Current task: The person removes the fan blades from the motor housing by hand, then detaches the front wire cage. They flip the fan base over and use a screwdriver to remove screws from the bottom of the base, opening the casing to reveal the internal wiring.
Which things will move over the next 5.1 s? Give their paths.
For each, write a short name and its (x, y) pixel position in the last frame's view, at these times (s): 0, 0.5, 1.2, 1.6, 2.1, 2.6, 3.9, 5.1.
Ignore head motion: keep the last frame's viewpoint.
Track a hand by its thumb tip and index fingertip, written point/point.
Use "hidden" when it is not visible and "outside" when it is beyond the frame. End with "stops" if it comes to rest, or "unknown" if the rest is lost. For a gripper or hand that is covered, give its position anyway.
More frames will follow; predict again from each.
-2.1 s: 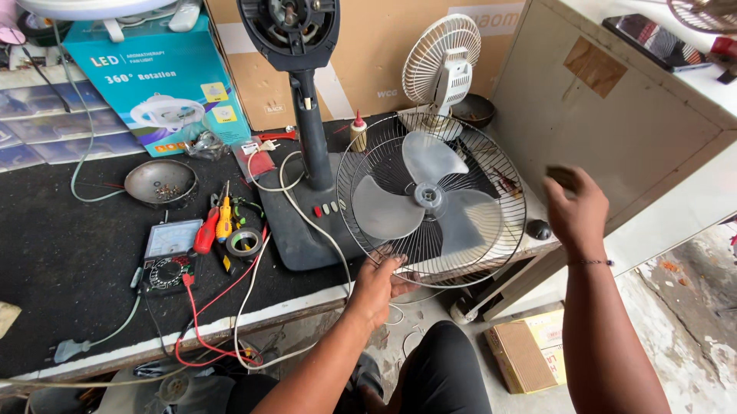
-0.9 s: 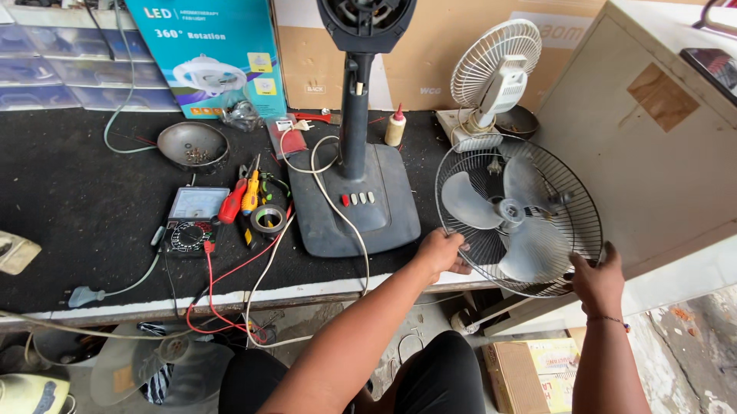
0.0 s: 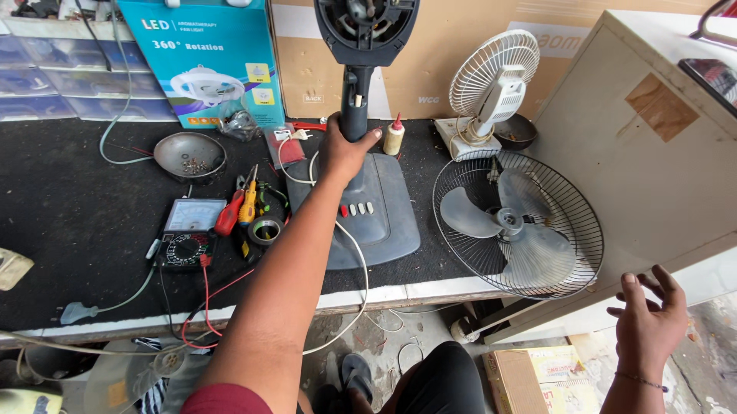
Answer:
dark grey fan stand with base and motor: (352, 190) (359, 202) (410, 228) (403, 256) (387, 251) (382, 250) (383, 267) (366, 248)
yellow screwdriver: (249, 201) (249, 201) (249, 201) (249, 201) (249, 201) (249, 201) (242, 291) (521, 291)
left hand: (379, 131)/(349, 119) (376, 141)/(360, 130) (382, 144)/(397, 143) (380, 182)/(404, 193) (378, 221)/(380, 191) (302, 206)/(306, 204) (260, 333)/(279, 297) (461, 232)/(477, 196)
right hand: (629, 277)/(653, 268) (547, 270)/(565, 246) (455, 284)/(517, 205) (459, 286)/(487, 239) (442, 284)/(468, 247) (433, 284)/(468, 236) (491, 351)/(486, 323) (521, 305)/(531, 281)

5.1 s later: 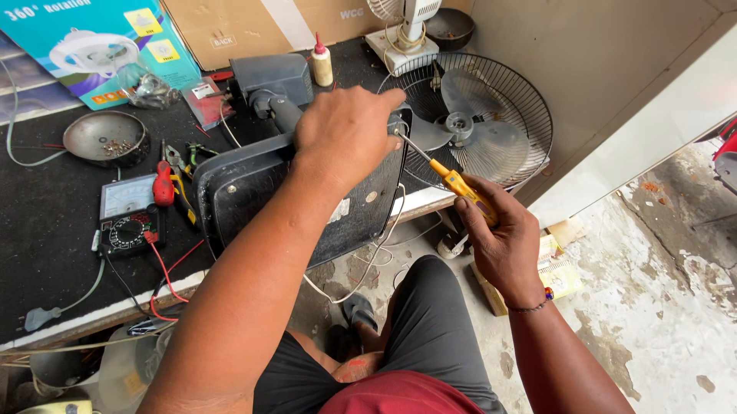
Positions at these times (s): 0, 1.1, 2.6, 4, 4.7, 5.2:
dark grey fan stand with base and motor: (302, 184) (300, 188) (296, 195) stops
yellow screwdriver: (456, 184) (454, 186) (449, 170) (457, 179) (490, 161) (422, 163)
left hand: (391, 142)/(399, 99) (396, 146)/(397, 106) (389, 140)/(407, 133) (390, 141)/(400, 139) (393, 137)/(404, 139) (408, 137)/(409, 127)
right hand: (459, 197)/(465, 171) (447, 196)/(454, 160) (462, 191)/(447, 183) (454, 191)/(454, 167) (481, 181)/(477, 146) (381, 174)/(408, 140)

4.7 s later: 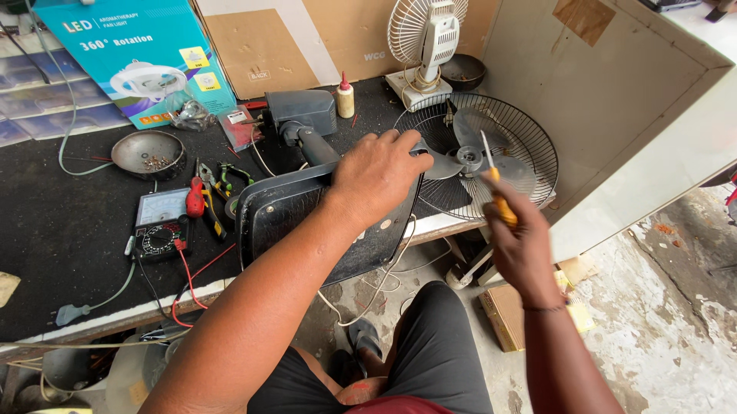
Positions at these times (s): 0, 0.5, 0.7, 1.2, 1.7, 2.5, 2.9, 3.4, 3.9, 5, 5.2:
dark grey fan stand with base and motor: (322, 213) (321, 210) (318, 211) (315, 217) (296, 223) (296, 218) (295, 216) (297, 218) (310, 234) (337, 205) (348, 191)
yellow screwdriver: (497, 190) (434, 190) (432, 192) (431, 169) (428, 184) (428, 182) (428, 180) (427, 181) (463, 198) (450, 207) (447, 216)
analog multimeter: (164, 225) (164, 225) (164, 225) (157, 225) (152, 224) (135, 222) (129, 223) stops
red screwdriver: (196, 198) (196, 198) (196, 198) (196, 198) (196, 198) (180, 194) (183, 192) (184, 188) (179, 199) stops
left hand: (409, 164)/(419, 166) (422, 165)/(423, 157) (433, 163)/(429, 155) (158, 170)/(158, 163) (219, 214)/(227, 210) (198, 221)/(203, 215) (219, 207)/(222, 201) (186, 214)/(207, 198) (317, 154)/(315, 128) (366, 124)/(345, 134) (366, 115)/(356, 119)
right hand: (488, 207)/(485, 176) (396, 198)/(421, 168) (396, 201)/(417, 176) (391, 199)/(423, 166) (395, 201)/(412, 195) (395, 201)/(408, 189) (394, 201)/(408, 191) (395, 201)/(410, 193) (443, 213)/(490, 167) (426, 226)/(463, 180) (423, 233)/(455, 190)

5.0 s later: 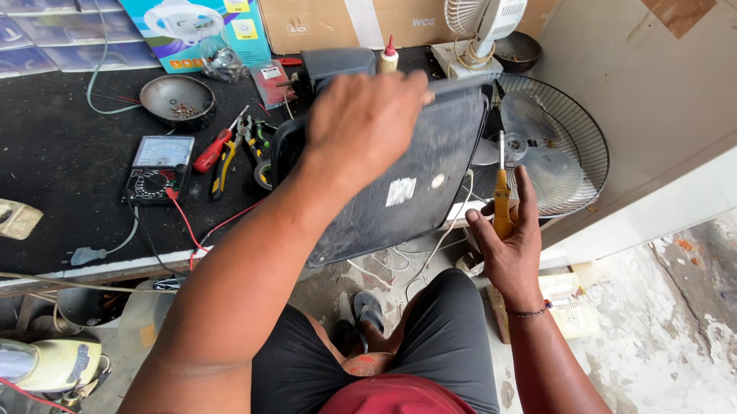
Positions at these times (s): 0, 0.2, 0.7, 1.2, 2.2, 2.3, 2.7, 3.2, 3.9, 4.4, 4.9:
dark grey fan stand with base and motor: (389, 178) (397, 165) (394, 156) (394, 150) (386, 153) (385, 151) (382, 151) (383, 154) (386, 154) stops
yellow screwdriver: (502, 195) (495, 205) (484, 212) (433, 185) (391, 143) (389, 140) (382, 137) (386, 137) (402, 134) (392, 131) (398, 133)
left hand: (433, 93)/(405, 102) (429, 84)/(416, 88) (403, 136)/(418, 75) (356, 126)/(355, 75) (358, 123)/(360, 71) (362, 120)/(362, 72) (360, 121)/(359, 68) (354, 118)/(356, 63) (350, 118)/(361, 106) (350, 121)/(363, 97) (342, 118)/(366, 103)
right hand: (473, 213)/(521, 169) (466, 220)/(508, 178) (475, 232)/(481, 201) (431, 206)/(435, 172) (411, 170)/(430, 175) (409, 163)/(433, 173) (398, 158)/(386, 116) (400, 159)/(410, 136) (418, 148)/(388, 140) (420, 152)/(393, 127) (418, 155)/(415, 137)

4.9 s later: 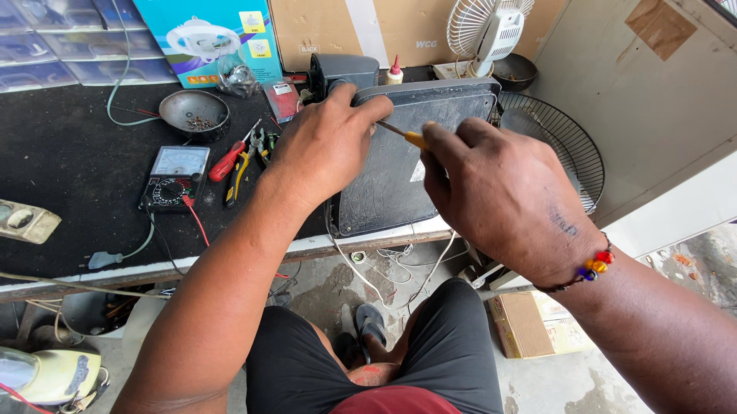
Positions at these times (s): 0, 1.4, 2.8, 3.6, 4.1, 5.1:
yellow screwdriver: (415, 139) (423, 116) (465, 255) (467, 247) (463, 245) (465, 233)
left hand: (358, 128)/(381, 114) (306, 101)/(310, 93) (376, 229)/(363, 213) (423, 219)/(416, 221) (421, 219)/(415, 220) (422, 217)/(414, 229)
right hand: (432, 159)/(430, 143) (416, 128)/(429, 114) (466, 268)/(467, 250) (463, 257)/(468, 239) (460, 263)/(466, 239) (471, 248)/(470, 228)

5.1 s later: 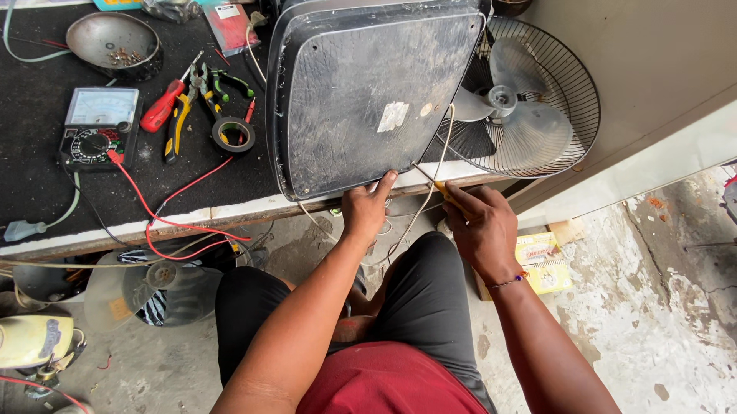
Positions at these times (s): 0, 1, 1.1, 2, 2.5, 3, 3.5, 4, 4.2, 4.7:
yellow screwdriver: (442, 190) (444, 189) (444, 189) (454, 195) (456, 197) (452, 198) (474, 205) (480, 208) (474, 212) (443, 222)
left hand: (396, 172)/(388, 184) (397, 173)/(387, 179) (395, 176)/(386, 181) (413, 171)/(418, 175) (413, 167)/(418, 171) (413, 163)/(419, 169) (417, 171)/(421, 173) (261, 206)/(257, 206) (209, 168)/(204, 164) (250, 186)/(243, 165)
right hand: (449, 206)/(448, 184) (450, 200)/(452, 195) (447, 199)/(452, 189) (453, 200)/(458, 183) (448, 205)/(458, 177) (452, 208)/(451, 188) (470, 217)/(473, 196) (471, 215)/(480, 193) (464, 221)/(470, 203) (440, 232)/(450, 207)

